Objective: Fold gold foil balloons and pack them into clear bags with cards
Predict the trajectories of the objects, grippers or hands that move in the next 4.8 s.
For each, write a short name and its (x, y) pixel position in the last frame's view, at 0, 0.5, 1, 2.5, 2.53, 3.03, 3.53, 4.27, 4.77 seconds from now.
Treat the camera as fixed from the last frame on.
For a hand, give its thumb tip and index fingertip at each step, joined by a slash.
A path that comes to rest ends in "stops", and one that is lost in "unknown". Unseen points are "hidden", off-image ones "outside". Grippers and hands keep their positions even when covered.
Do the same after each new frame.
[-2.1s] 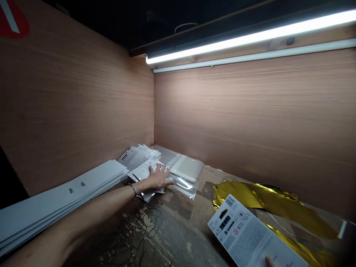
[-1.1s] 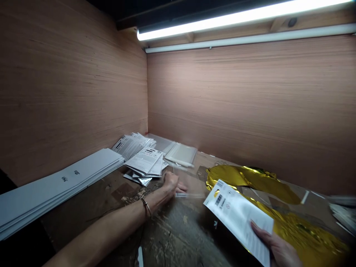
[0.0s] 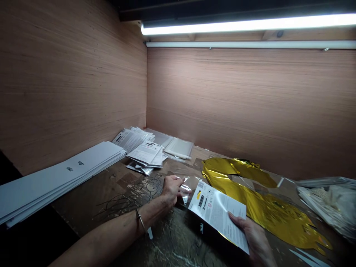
folded printed card with balloon inside: (219, 214) (217, 205) (211, 193) (217, 202) (220, 203) (217, 204) (220, 197) (208, 200) (206, 198)
clear plastic bag: (190, 189) (191, 179) (191, 173) (215, 206) (217, 207) (215, 208) (219, 201) (209, 208) (207, 206)
left hand: (187, 177)/(185, 181) (187, 179)/(184, 184) (206, 191)/(203, 185) (203, 198)/(208, 198) (205, 199)/(208, 199) (205, 206)/(210, 203) (209, 201)/(212, 202) (200, 193)/(189, 181) unknown
right hand: (227, 212)/(228, 215) (223, 205)/(226, 203) unknown

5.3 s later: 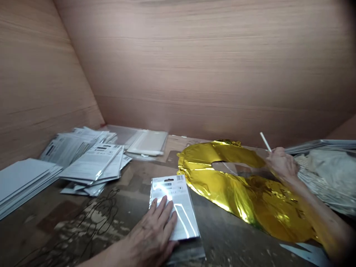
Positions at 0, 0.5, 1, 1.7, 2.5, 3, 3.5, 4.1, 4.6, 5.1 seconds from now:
folded printed card with balloon inside: (174, 209) (164, 201) (166, 215) (163, 221) (167, 224) (172, 241) (171, 250) (169, 262) outside (105, 203)
clear plastic bag: (175, 218) (166, 205) (168, 220) (166, 231) (165, 241) (173, 254) (173, 258) (169, 262) outside (105, 203)
white straw: (266, 143) (214, 246) (196, 239) hidden hidden hidden hidden hidden hidden hidden
left hand: (173, 240)/(180, 215) (174, 219)/(167, 220) (172, 243)/(170, 241) (167, 253)/(168, 250) (183, 240)/(178, 203) outside/(187, 221) unknown
right hand: (265, 152)/(266, 150) outside (207, 243)/(207, 243) (191, 245)/(201, 246) outside unknown

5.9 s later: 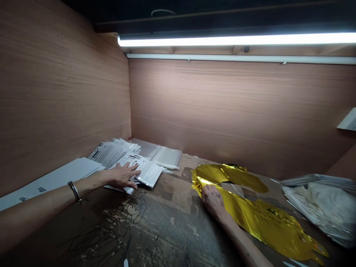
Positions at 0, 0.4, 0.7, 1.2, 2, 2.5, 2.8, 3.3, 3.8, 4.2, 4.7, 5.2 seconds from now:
folded printed card with balloon inside: (142, 170) (142, 165) (143, 162) (134, 162) stops
clear plastic bag: (142, 170) (142, 165) (143, 162) (134, 162) stops
gold foil balloon: (248, 211) (244, 207) (243, 206) (240, 202) (195, 213) (200, 236) (217, 266) outside outside (217, 265) outside outside
left hand: (137, 186)/(142, 171) (141, 176)/(142, 165) (144, 170)/(142, 166) (152, 168)/(156, 157) unknown
right hand: (203, 190)/(202, 193) (202, 185)/(205, 188) (209, 185)/(205, 188) (220, 186)/(218, 181) (212, 183)/(211, 175) (235, 179)/(232, 180) outside outside outside outside outside outside

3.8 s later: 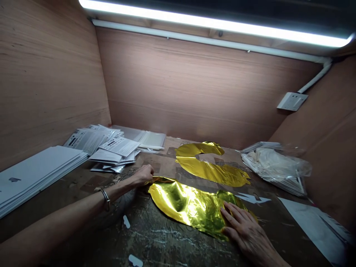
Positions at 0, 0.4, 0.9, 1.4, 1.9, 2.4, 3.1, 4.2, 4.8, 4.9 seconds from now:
gold foil balloon: (195, 208) (194, 203) (201, 205) (198, 204) (195, 210) (177, 197) (171, 199) (179, 216) (181, 195) (179, 193)
left hand: (154, 181)/(151, 178) (158, 172)/(151, 169) (196, 165)/(202, 147) (180, 157)/(184, 150) (151, 176)/(151, 171) (174, 162)/(174, 162) (175, 223)/(181, 223) (178, 220)/(185, 203) (178, 216)/(182, 193) (180, 227)/(189, 206)
right hand: (226, 228)/(219, 209) (225, 226)/(220, 209) (206, 217)/(205, 204) (235, 206)/(240, 205) (229, 195)/(230, 193) (172, 153)/(171, 157) (180, 207)/(174, 203) (187, 229)/(179, 227) (190, 196)/(190, 201) (191, 196)/(190, 200)

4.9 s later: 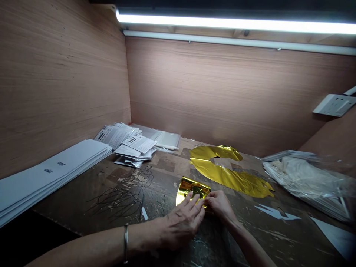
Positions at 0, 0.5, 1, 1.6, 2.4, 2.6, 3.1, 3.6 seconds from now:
gold foil balloon: (194, 194) (200, 200) (196, 208) (200, 205) (203, 206) (203, 203) (206, 205) (211, 207)
left hand: (196, 228)/(205, 209) (194, 214)/(198, 216) (186, 215)/(195, 213) (188, 230)/(211, 225) (202, 245)/(199, 223) (199, 218)/(194, 221) (192, 211)/(195, 207) (197, 218)/(204, 216)
right hand: (206, 200)/(205, 204) (219, 196)/(212, 187) (206, 226)/(194, 222) (209, 222)/(199, 210) (215, 221)/(209, 220) (214, 216)/(213, 222) (215, 214)/(217, 216) (221, 216)/(220, 210)

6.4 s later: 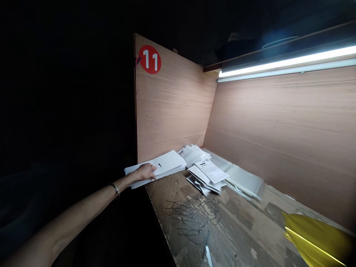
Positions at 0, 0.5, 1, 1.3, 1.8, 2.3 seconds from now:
long white card with hang holes: (157, 166) (155, 164) outside (252, 266) outside outside
left hand: (156, 178)/(152, 175) (153, 167)/(154, 169) outside (216, 215)/(208, 191) (246, 251)/(252, 248) outside

